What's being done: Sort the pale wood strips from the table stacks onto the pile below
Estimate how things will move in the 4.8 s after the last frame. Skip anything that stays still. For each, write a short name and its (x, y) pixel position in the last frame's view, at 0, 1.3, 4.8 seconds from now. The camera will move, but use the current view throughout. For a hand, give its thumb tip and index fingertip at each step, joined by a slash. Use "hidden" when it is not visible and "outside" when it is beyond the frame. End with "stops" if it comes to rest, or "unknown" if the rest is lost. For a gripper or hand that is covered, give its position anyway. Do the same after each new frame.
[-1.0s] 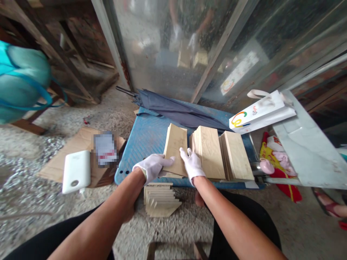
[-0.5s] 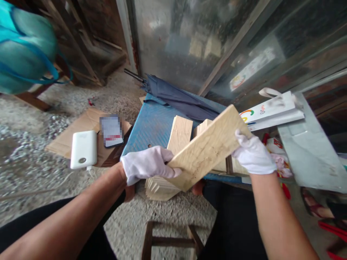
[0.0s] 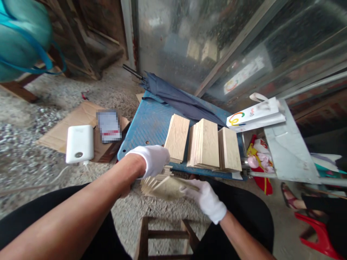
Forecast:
pale wood strip: (172, 186) (168, 167) (162, 204)
left hand: (157, 174)/(161, 172) (164, 165)/(164, 160) (146, 222)/(147, 213)
right hand: (182, 188)/(177, 182) (173, 164)/(170, 162) (162, 216)/(160, 202)

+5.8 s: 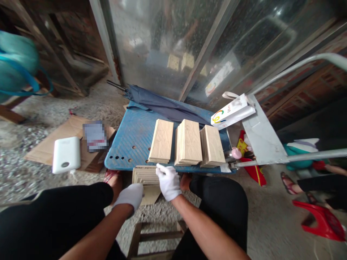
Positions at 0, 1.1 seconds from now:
left hand: (143, 193)/(142, 192) (159, 157)/(155, 154)
right hand: (158, 170)/(158, 166) (165, 152)/(165, 155)

